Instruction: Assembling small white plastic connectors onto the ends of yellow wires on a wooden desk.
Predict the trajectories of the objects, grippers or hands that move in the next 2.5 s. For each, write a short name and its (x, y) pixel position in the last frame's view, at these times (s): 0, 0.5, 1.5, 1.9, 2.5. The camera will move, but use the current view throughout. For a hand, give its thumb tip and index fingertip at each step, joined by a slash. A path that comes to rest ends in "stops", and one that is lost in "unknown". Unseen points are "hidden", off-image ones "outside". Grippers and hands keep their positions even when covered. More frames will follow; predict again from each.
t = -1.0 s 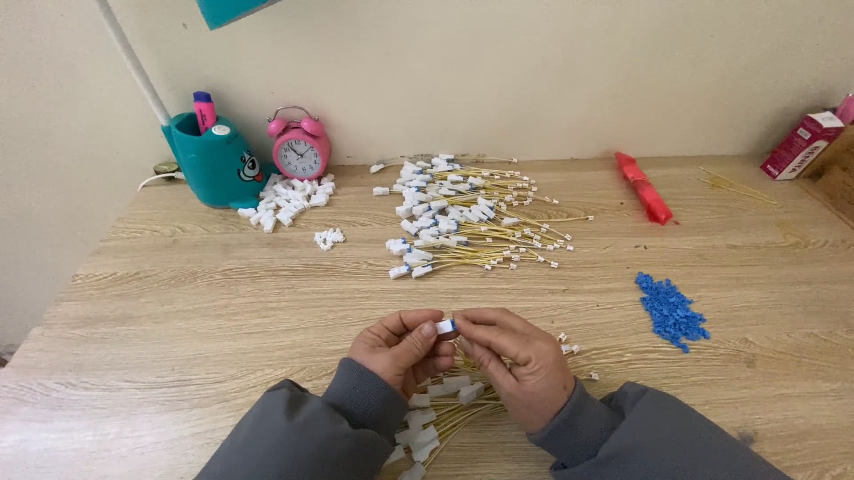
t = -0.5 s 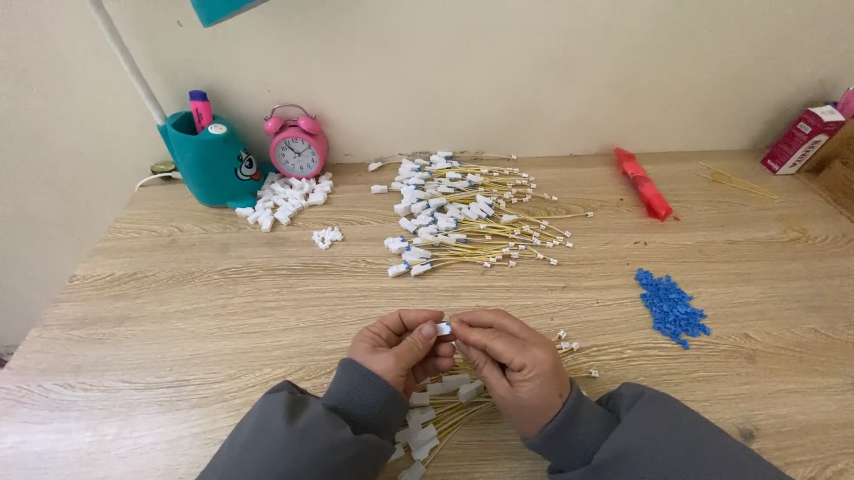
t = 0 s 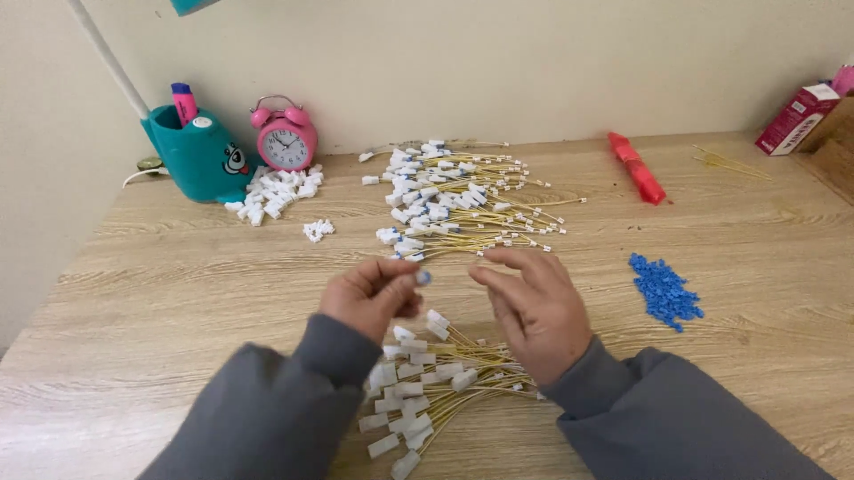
yellow wire with white connector and blue insert: (427, 276) (450, 267) stops
yellow wire with white connector: hidden hidden (491, 353) (486, 342) (470, 310)
left hand: (412, 281)/(416, 269) (415, 263)/(409, 236) (442, 330)/(452, 330) (429, 329)/(444, 325) (419, 313)/(425, 305)
right hand: (488, 294)/(469, 276) (455, 358)/(451, 350) (620, 253)/(630, 254) (641, 248)/(631, 250) (615, 255)/(619, 265)

